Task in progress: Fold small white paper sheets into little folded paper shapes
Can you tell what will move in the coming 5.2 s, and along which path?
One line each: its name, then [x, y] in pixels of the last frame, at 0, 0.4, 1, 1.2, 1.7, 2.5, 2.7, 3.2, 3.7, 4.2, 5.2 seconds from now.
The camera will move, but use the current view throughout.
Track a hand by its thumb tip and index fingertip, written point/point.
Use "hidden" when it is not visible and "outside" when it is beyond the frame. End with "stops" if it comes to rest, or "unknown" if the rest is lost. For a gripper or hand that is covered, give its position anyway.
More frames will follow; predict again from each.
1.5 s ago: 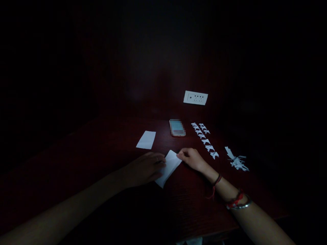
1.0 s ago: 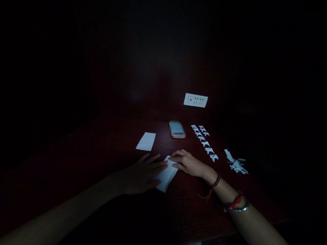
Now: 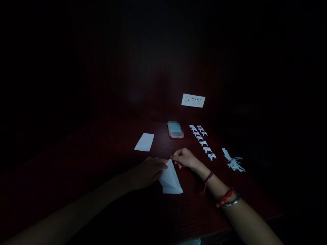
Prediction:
right hand: [171, 157]/[175, 163] [172, 159]/[175, 163] [173, 159]/[175, 163] [174, 160]/[176, 164] [173, 161]/[174, 163] [173, 162]/[175, 165] [173, 161]/[175, 165] [174, 161]/[175, 165] [172, 162]/[175, 166] [173, 163]/[177, 168] [172, 165]/[177, 170]

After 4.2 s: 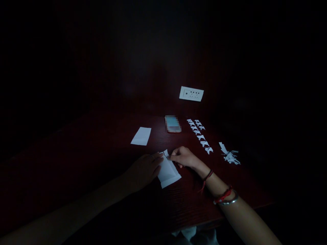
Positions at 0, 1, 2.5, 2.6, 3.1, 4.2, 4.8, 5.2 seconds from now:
white paper sheet: [167, 171] [165, 169] [163, 167] [163, 167] [162, 167] [158, 162] [160, 166] [158, 166]
thin white paper strip: [167, 154] [166, 155] [166, 154] [167, 154] [168, 153] [171, 150] [159, 156] [158, 156]
left hand: [160, 167]/[166, 159] [158, 166]/[164, 159] [155, 163]/[159, 161] [155, 163]/[159, 160] [154, 163]/[158, 161] [153, 163]/[154, 158] [161, 170]/[166, 164] [160, 170]/[169, 163]
right hand: [170, 158]/[174, 163] [170, 161]/[174, 165] [172, 162]/[176, 165] [172, 162]/[176, 165] [172, 162]/[176, 166] [172, 164]/[175, 167] [170, 158]/[170, 157] [172, 158]/[171, 156]

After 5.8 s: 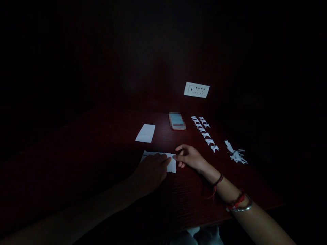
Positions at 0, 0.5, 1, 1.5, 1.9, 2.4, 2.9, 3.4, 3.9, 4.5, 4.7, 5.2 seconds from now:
white paper sheet: [161, 163] [162, 164] [163, 164] [162, 164] [162, 165] [157, 162] [158, 162] [155, 161] [156, 161] [168, 166] [172, 165] [179, 163]
thin white paper strip: [160, 154] [159, 155] [159, 155] [159, 155] [161, 155] [161, 153] [162, 154] [160, 153] [162, 153] [205, 133] [236, 134] [231, 144]
left hand: [165, 169]/[172, 160] [164, 169]/[171, 164] [163, 171]/[172, 164] [164, 170]/[172, 163] [164, 170]/[172, 164] [164, 168]/[170, 162] [163, 169]/[170, 163] [163, 170]/[169, 163] [165, 175]/[171, 165] [165, 173]/[174, 166] [170, 169]/[177, 161] [175, 167]/[181, 162]
right hand: [175, 158]/[175, 151] [176, 157]/[175, 147] [175, 157]/[172, 148] [174, 156]/[172, 155] [176, 158]/[174, 152] [173, 163]/[171, 149] [176, 159]/[173, 149] [173, 164]/[172, 146] [177, 162]/[173, 148] [219, 144]/[216, 137] [251, 145]/[248, 140] [212, 153]/[207, 152]

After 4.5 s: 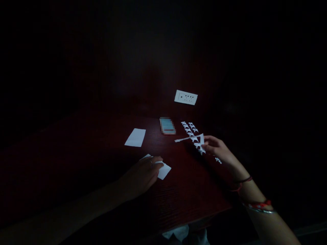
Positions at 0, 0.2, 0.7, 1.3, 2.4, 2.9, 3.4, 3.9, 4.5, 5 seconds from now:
white paper sheet: [158, 167] [162, 167] [168, 165] [166, 165] [164, 166] stops
thin white paper strip: [193, 137] [219, 138] [215, 147] stops
left hand: [156, 174]/[164, 167] [160, 171]/[167, 163] [165, 169]/[171, 163] [165, 169]/[170, 167] [163, 168]/[167, 168] stops
right hand: [204, 146]/[201, 140] [230, 146]/[228, 143] [198, 154]/[195, 154] [174, 163]/[175, 165] [179, 159]/[178, 160] [173, 163]/[173, 164] [171, 163]/[174, 164] [170, 158]/[170, 159] stops

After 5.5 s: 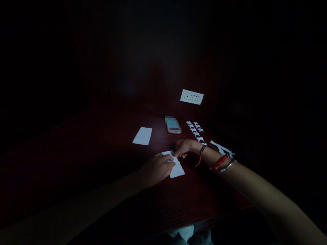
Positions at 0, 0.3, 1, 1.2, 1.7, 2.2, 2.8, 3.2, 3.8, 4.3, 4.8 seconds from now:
left hand: [173, 167]/[177, 167] [174, 167]/[176, 166] [172, 167]/[176, 167] [172, 168]/[176, 168] [176, 167]/[180, 160] [174, 167]/[177, 160] stops
right hand: [177, 157]/[179, 157] [176, 158]/[178, 158] [180, 157]/[181, 156] [194, 153]/[196, 156] [196, 155]/[196, 157] [178, 157]/[180, 158] [179, 158]/[180, 159] [180, 158]/[179, 160] [178, 158]/[180, 160] [178, 157]/[178, 159] [178, 157]/[177, 159]

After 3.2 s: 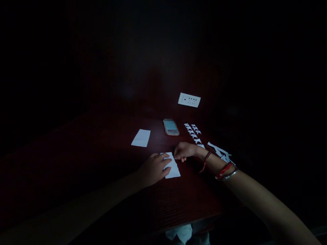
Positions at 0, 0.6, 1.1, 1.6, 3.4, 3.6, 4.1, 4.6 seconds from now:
white paper sheet: [171, 165] [171, 166] [170, 165] [170, 166] [172, 168] [172, 168] [174, 159] [171, 155]
left hand: [170, 167]/[174, 161] [170, 168]/[174, 161] [170, 167]/[174, 161] [170, 168]/[174, 161] [194, 155]/[194, 153] [189, 156]/[188, 154] [175, 168]/[180, 163] [167, 163]/[175, 159]
right hand: [177, 159]/[177, 161] [176, 158]/[177, 161] [176, 158]/[175, 159] [175, 158]/[175, 160] [216, 153]/[212, 155] [219, 153]/[216, 155] [198, 147]/[195, 147] [178, 155]/[175, 146]

